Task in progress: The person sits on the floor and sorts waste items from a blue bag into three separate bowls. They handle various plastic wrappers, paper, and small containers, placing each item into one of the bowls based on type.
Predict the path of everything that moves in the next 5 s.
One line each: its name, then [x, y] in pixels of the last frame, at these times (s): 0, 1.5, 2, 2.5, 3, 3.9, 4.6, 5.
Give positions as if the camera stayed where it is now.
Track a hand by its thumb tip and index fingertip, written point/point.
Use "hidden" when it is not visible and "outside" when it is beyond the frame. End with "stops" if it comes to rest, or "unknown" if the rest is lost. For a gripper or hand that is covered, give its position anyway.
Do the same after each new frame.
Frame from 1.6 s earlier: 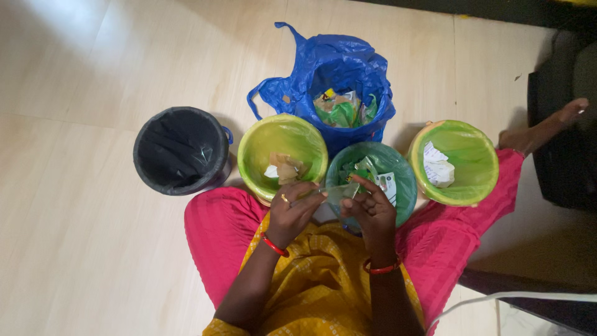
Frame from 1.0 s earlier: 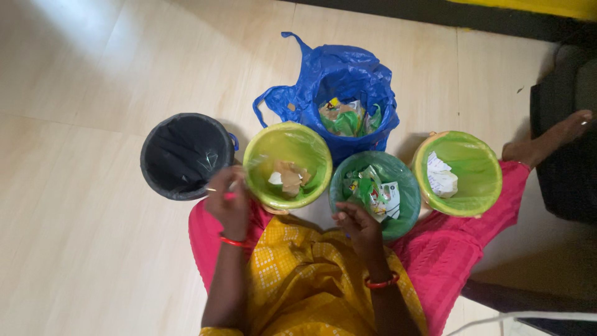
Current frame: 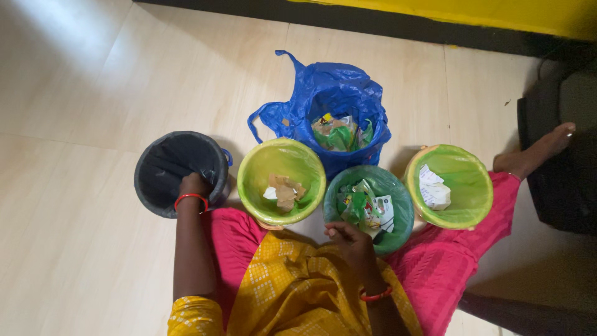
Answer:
brown cardboard scrap: hidden hidden hidden [358, 135] [360, 191] [324, 196] [307, 194] [285, 198]
left hand: [208, 185]/[203, 183] [306, 195]/[305, 184] [308, 197]/[305, 189] [309, 200]/[306, 197] [312, 216]/[311, 194] [321, 209]/[325, 201] [295, 206]/[303, 194] [283, 203]/[286, 194]
right hand: [332, 231]/[329, 226] [322, 128]/[322, 127] [330, 129]/[323, 125] [363, 155]/[364, 142] [372, 193]/[372, 189] [337, 211]/[330, 201] [324, 203]/[321, 197] [363, 132]/[360, 128]

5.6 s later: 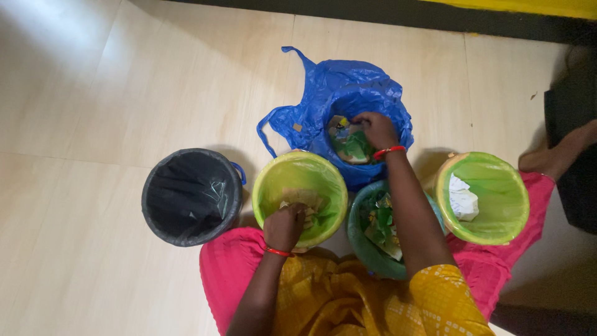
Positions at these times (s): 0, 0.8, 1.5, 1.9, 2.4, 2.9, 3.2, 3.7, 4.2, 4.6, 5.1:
brown cardboard scrap: [304, 211] [304, 209] [313, 209] [320, 215] stops
yellow wrapper with white back: [343, 122] [374, 141] [406, 161] [431, 209] [441, 219] [401, 223] [402, 222] [401, 217] stops
translucent pinkish plastic piece: hidden hidden hidden hidden hidden hidden hidden hidden [363, 140] [377, 136] [380, 140]
left hand: [303, 211]/[304, 209] [301, 212]/[302, 211] [300, 207]/[300, 204] [302, 209]/[302, 206] [327, 234]/[320, 225] [335, 240]/[329, 227] [364, 176]/[368, 168] [366, 150]/[365, 146] [352, 140]/[350, 140] [370, 131]/[373, 112] [364, 128]/[364, 123]
right hand: [363, 122]/[355, 119] [352, 133]/[340, 125] [416, 173]/[419, 162] [442, 216]/[446, 206] [445, 228]/[457, 223] [405, 236]/[408, 228] [405, 235]/[405, 228] [404, 234]/[405, 221] stops

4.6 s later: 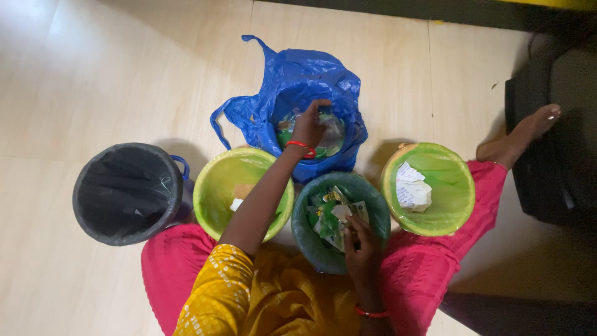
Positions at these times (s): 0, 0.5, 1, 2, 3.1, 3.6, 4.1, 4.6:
translucent pinkish plastic piece: [330, 129] [327, 133] [318, 180] [335, 207] [339, 214] [338, 210] stops
left hand: [324, 124]/[325, 104] [310, 120]/[310, 116] [293, 179]/[301, 176] [316, 212]/[319, 207] [318, 211]/[309, 207] [313, 211]/[318, 204] [312, 210]/[305, 190] [311, 211]/[306, 191]
right hand: [347, 229]/[348, 216] [347, 226]/[348, 212] [346, 226]/[348, 214] [358, 222]/[353, 211] [359, 223]/[366, 214] [354, 221]/[358, 218] [353, 214]/[359, 203] [355, 216]/[361, 202]

